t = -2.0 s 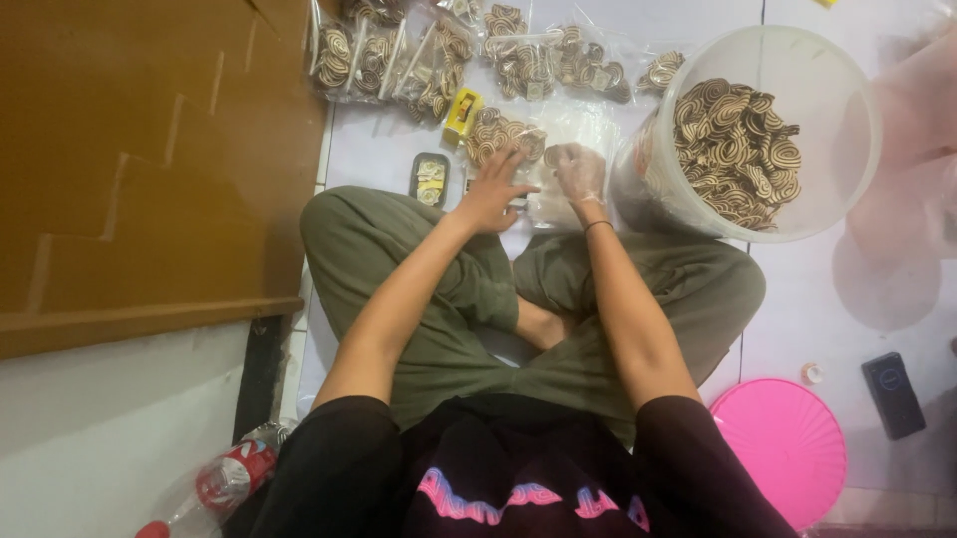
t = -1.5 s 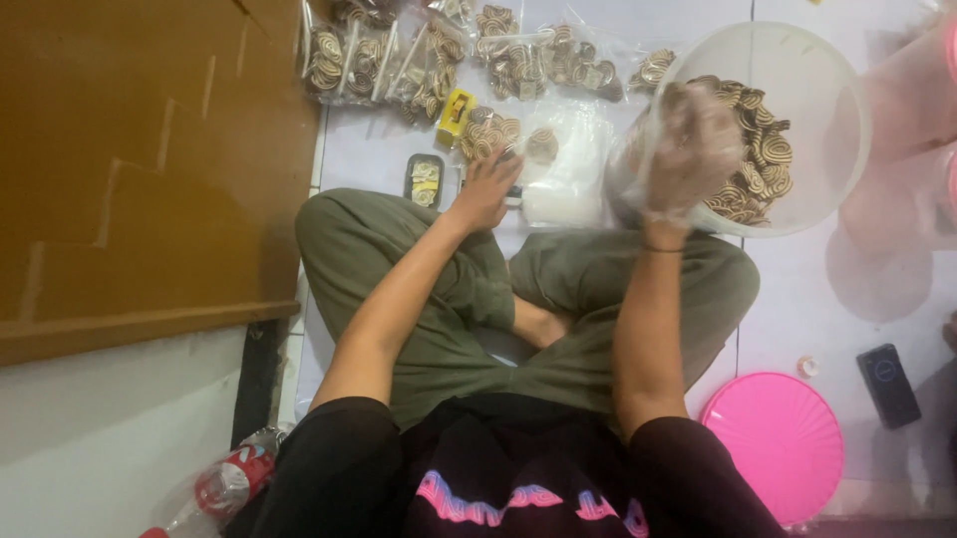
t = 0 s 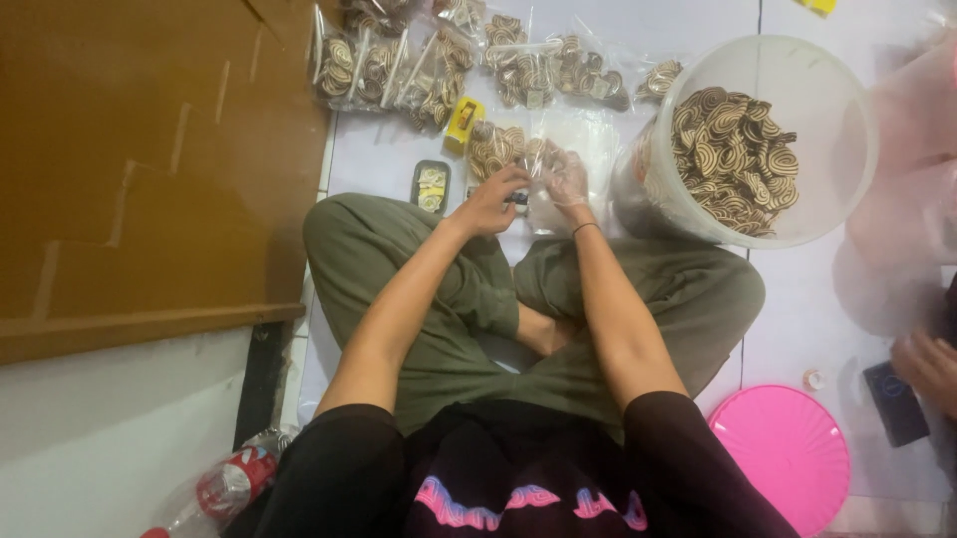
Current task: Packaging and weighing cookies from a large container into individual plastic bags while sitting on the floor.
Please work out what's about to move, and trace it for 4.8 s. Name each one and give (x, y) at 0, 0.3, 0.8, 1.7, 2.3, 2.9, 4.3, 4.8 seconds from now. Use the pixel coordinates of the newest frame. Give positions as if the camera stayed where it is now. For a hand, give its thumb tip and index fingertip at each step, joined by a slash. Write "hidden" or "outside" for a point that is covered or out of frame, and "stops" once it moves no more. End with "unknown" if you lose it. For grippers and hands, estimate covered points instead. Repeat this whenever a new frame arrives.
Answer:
left hand: (511, 205)/(531, 183) (512, 204)/(532, 186) (516, 201)/(534, 181) (512, 198)/(528, 174) (513, 199)/(530, 178) (516, 200)/(535, 182) (523, 209)/(541, 181) (497, 188)/(503, 191)
right hand: (531, 163)/(544, 147) (531, 161)/(540, 151) (543, 170)/(544, 155) (612, 144)/(611, 133) (712, 131)/(720, 113) (566, 170)/(567, 171) (543, 158)/(568, 153) (542, 152)/(552, 141)

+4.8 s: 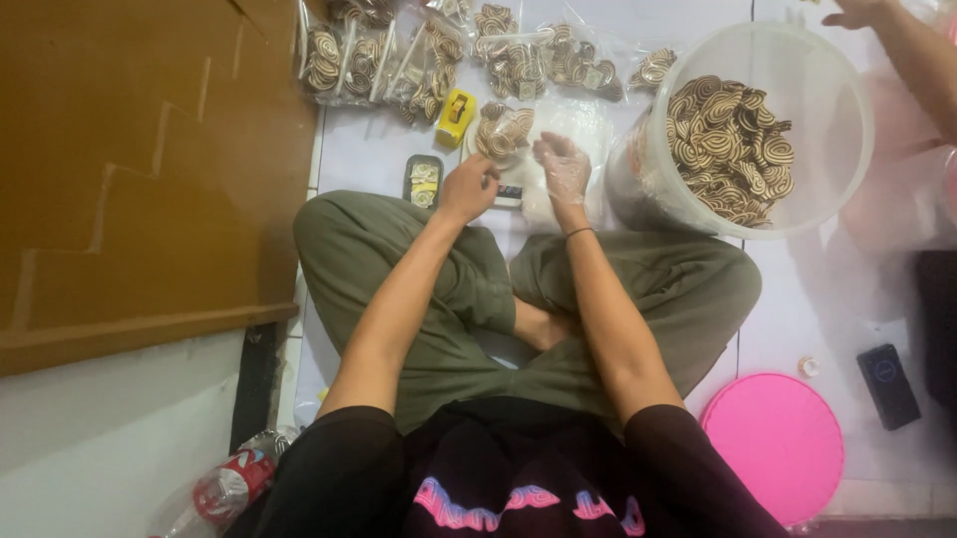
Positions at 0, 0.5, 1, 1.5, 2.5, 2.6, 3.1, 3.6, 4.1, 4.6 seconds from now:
clear plastic bag of cookies: (504, 130) (504, 130) (504, 130) (497, 132) (472, 153) (476, 154) (528, 174) (527, 178) (536, 191) (545, 192)
left hand: (490, 180)/(496, 183) (442, 162)/(451, 147) (446, 163)/(459, 152) (490, 175)/(502, 171) (470, 146)/(482, 129) (473, 145)/(485, 124) (506, 161)/(495, 134) (502, 148)/(503, 131) (534, 140)/(544, 127) (542, 127)/(536, 132)
right hand: (535, 143)/(544, 131) (596, 145)/(603, 140) (592, 148)/(591, 147) (551, 142)/(563, 140) (559, 137)/(575, 104) (524, 179)/(540, 134) (555, 156)/(564, 153) (544, 165)/(552, 162) (550, 180)/(549, 172) (559, 160)/(570, 164)

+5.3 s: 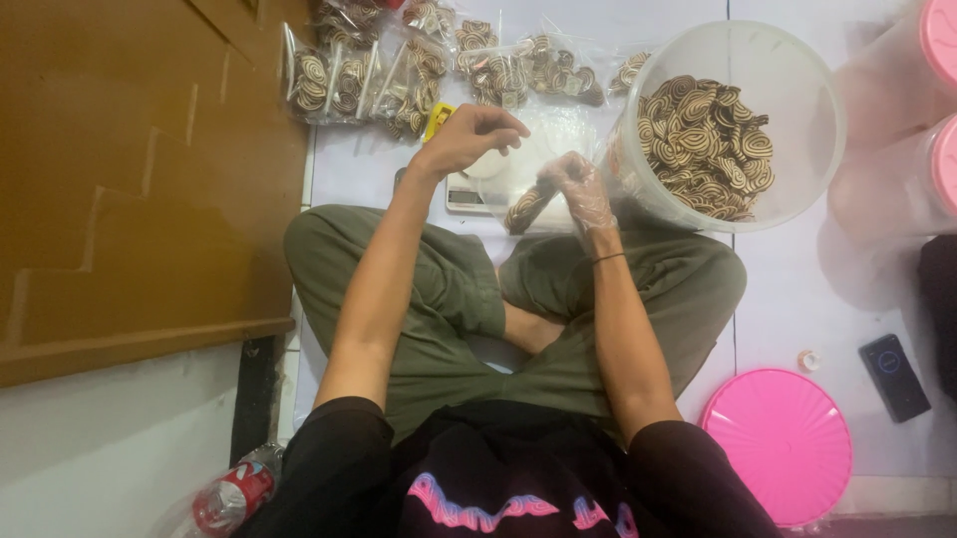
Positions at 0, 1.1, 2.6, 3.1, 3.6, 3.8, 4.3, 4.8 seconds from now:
clear plastic bag of cookies: (528, 202) (526, 202) (533, 194) (534, 196) (534, 193) (533, 192) (519, 183) (534, 151)
small yellow paper label: hidden hidden hidden (432, 169) (431, 165) (456, 197) (443, 118) (473, 115)
left hand: (518, 139)/(525, 132) (514, 134)/(515, 133) (413, 168)/(410, 164) (430, 174)/(421, 170) (436, 172)/(427, 169) (458, 198)/(454, 197) (450, 126)/(450, 126) (511, 115)/(513, 113)
right hand: (537, 169)/(544, 171) (535, 173)/(542, 176) (554, 166)/(563, 171) (549, 164)/(559, 168) (550, 164)/(558, 167) (548, 164)/(556, 166) (536, 168)/(541, 167) (548, 140)/(551, 136)

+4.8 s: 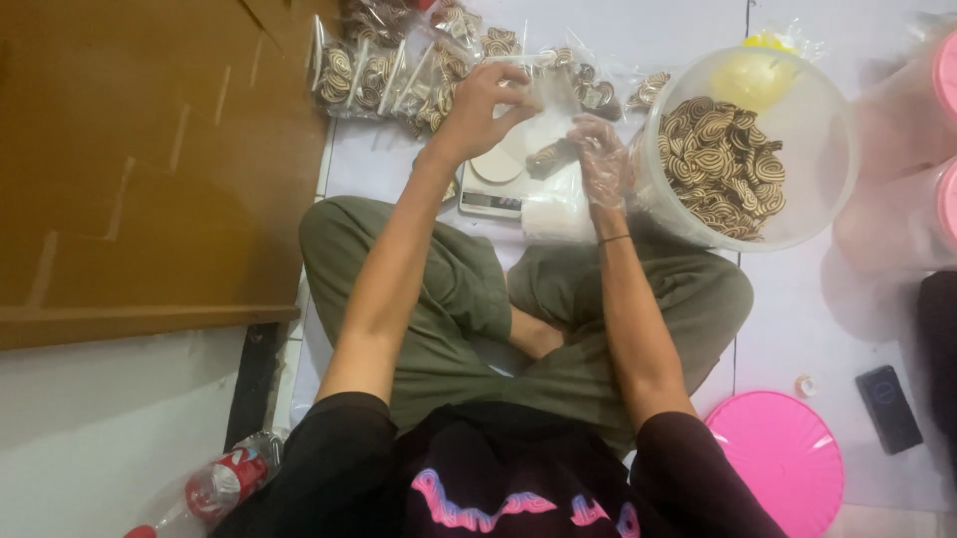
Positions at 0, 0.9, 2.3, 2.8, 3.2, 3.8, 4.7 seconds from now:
clear plastic bag of cookies: (552, 149) (558, 159) (573, 165) (570, 165) (568, 163) (558, 166) (553, 169)
small yellow paper label: (494, 111) (566, 107) (534, 101) hidden hidden hidden hidden
left hand: (531, 111)/(534, 110) (563, 118)/(568, 120) (534, 112)/(534, 102) (558, 136)/(548, 138) (536, 142)/(547, 146) (550, 154)/(546, 147) (546, 158)/(542, 147)
right hand: (566, 140)/(569, 135) (584, 146)/(603, 124) (618, 142)/(576, 146) (617, 131)/(565, 144) (619, 137)/(577, 127) (619, 142)/(577, 114) (613, 140)/(578, 116)

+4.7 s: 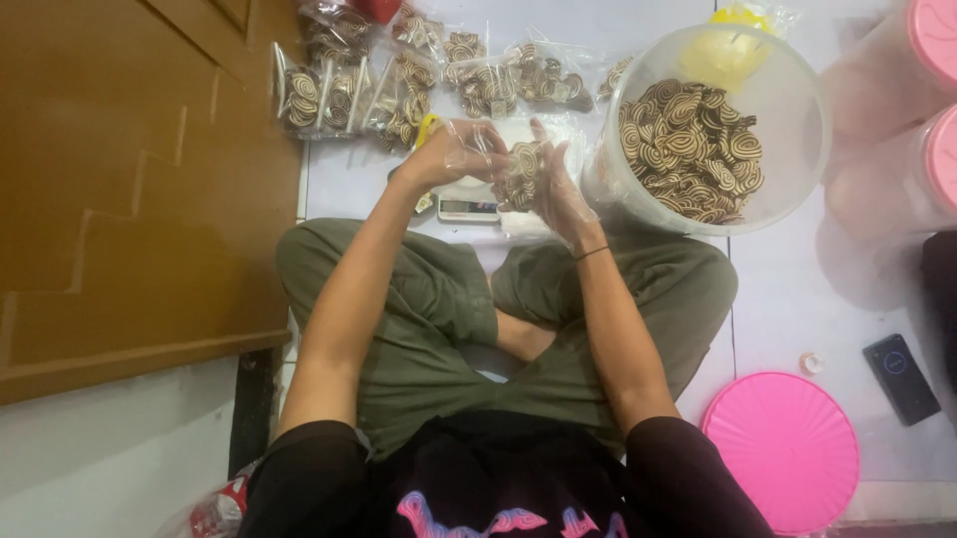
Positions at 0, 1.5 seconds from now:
left hand: (507, 164)/(504, 153) (509, 170)/(487, 164)
right hand: (572, 139)/(538, 118) (552, 141)/(526, 121)

